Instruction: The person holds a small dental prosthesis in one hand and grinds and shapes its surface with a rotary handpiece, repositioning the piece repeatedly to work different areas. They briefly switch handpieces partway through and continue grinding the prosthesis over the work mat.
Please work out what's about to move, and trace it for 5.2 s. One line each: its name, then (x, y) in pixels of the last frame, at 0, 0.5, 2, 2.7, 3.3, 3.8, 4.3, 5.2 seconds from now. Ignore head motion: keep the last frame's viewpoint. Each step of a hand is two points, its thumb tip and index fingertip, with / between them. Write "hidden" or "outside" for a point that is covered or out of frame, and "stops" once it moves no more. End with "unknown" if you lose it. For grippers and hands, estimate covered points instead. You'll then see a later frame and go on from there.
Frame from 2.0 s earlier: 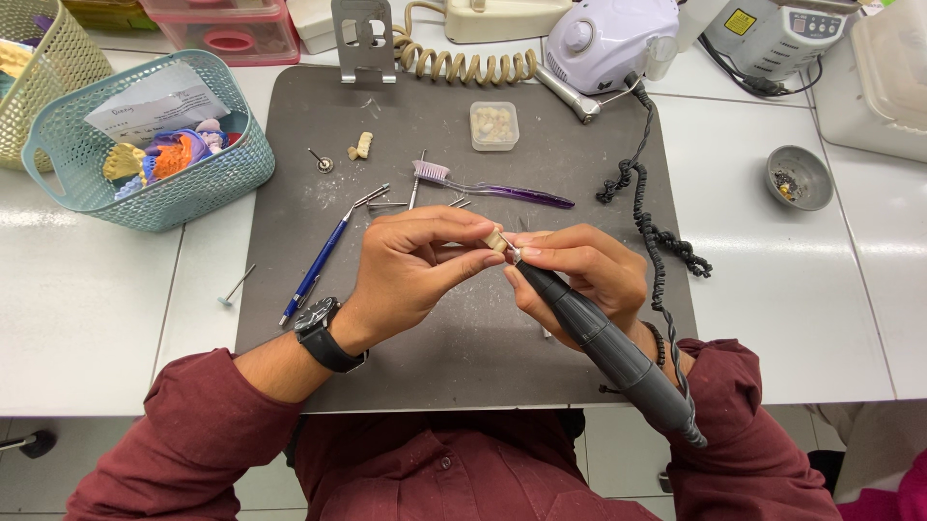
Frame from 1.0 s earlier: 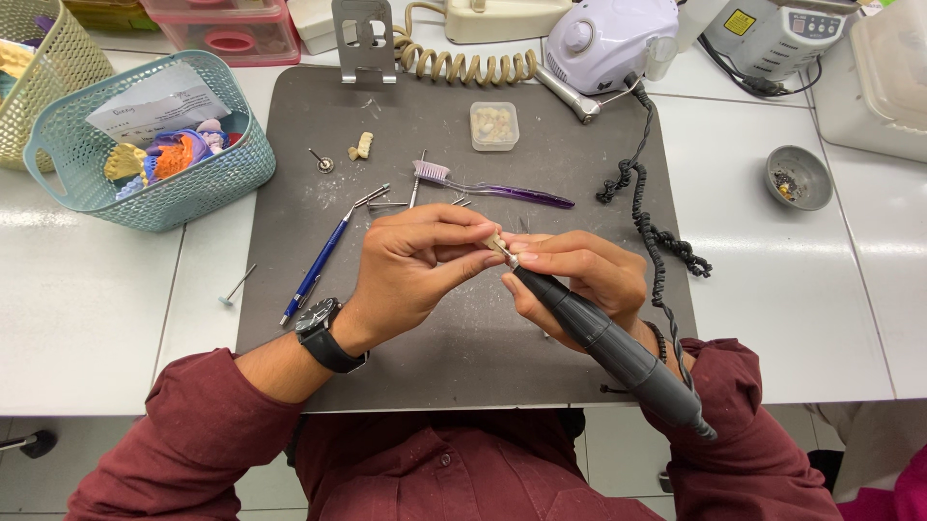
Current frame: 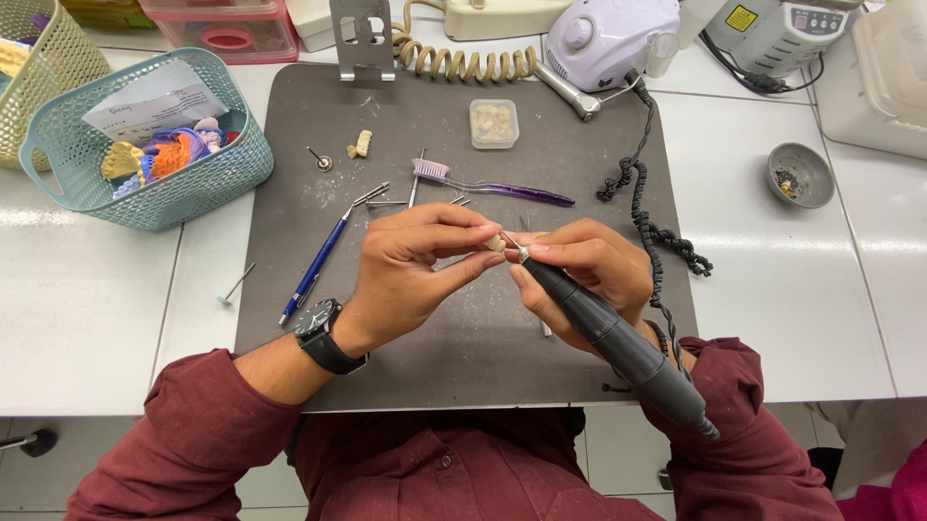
dark grey rotary handpiece: (614, 339) (605, 344) (622, 333) (633, 333) (619, 336) (614, 329) (618, 323) (624, 319)

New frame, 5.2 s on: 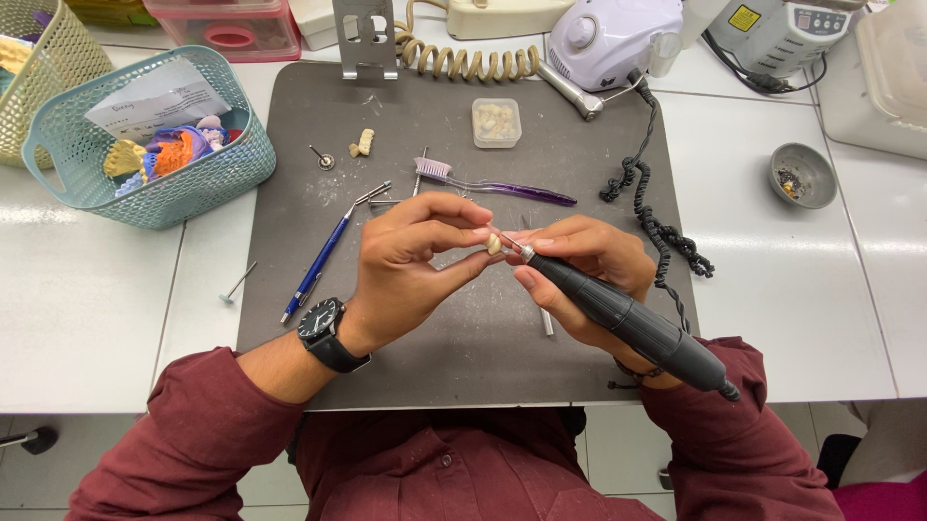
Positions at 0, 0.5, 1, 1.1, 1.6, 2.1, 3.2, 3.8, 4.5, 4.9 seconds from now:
small ivory dental prosthesis: (494, 243) (492, 244) (491, 244) (493, 244) (491, 244) (491, 244) (476, 225) (470, 217) (484, 218) (483, 226)
dark grey rotary handpiece: (626, 318) (628, 322) (627, 325) (627, 326) (627, 325) (627, 326) (606, 76) (618, 136) (639, 236) (639, 256)
left hand: (492, 254)/(491, 235) (488, 251)/(489, 233) (488, 251)/(490, 234) (489, 252)/(491, 233) (488, 251)/(490, 232) (488, 252)/(490, 233) (476, 234)/(473, 216) (470, 223)/(467, 205) (481, 228)/(484, 209) (484, 236)/(484, 204)
right hand: (525, 272)/(537, 247) (516, 273)/(527, 252) (512, 278)/(523, 253) (514, 275)/(525, 252) (511, 279)/(521, 254) (510, 281)/(520, 256) (555, 10)/(573, 0) unknown

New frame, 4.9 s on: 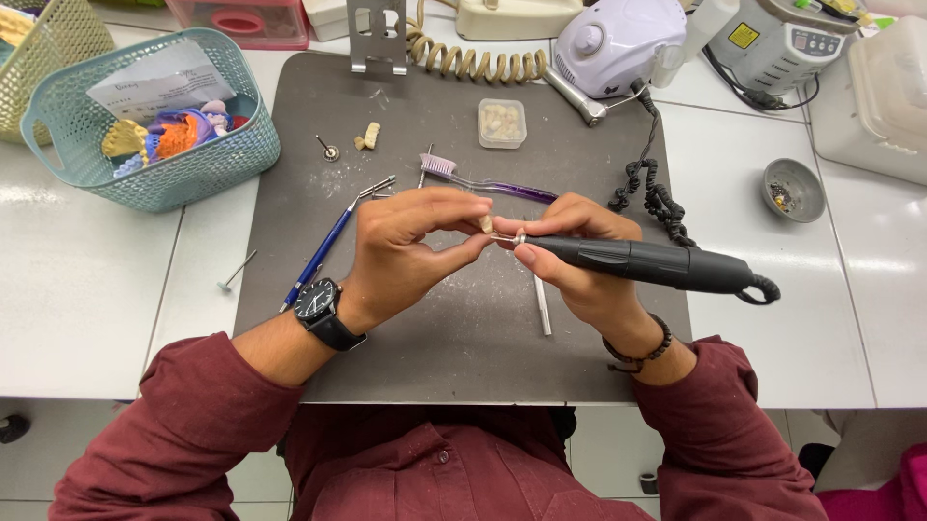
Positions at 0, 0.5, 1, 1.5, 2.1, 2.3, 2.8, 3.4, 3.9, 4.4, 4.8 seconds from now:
dark grey rotary handpiece: (637, 260) (626, 295) (618, 309) (614, 315) (612, 321) (612, 324) (608, 329) (620, 335) (611, 339) (602, 342) (600, 344)
left hand: (485, 235)/(488, 203) (487, 237)/(489, 204) (486, 238)/(490, 205) (487, 240)/(488, 205) (486, 240)/(488, 207) (483, 238)/(485, 208) (486, 241)/(488, 207) (490, 253)/(506, 215) (489, 250)/(499, 220) (485, 248)/(493, 212) (485, 248)/(492, 213)
right hand: (524, 247)/(531, 232) (512, 249)/(528, 232) (507, 262)/(522, 239) (506, 269)/(522, 244) (504, 273)/(519, 250) (505, 274)/(519, 252) (505, 272)/(522, 252) (517, 270)/(536, 250) (510, 270)/(528, 251) (504, 270)/(519, 249) (505, 271)/(521, 252)

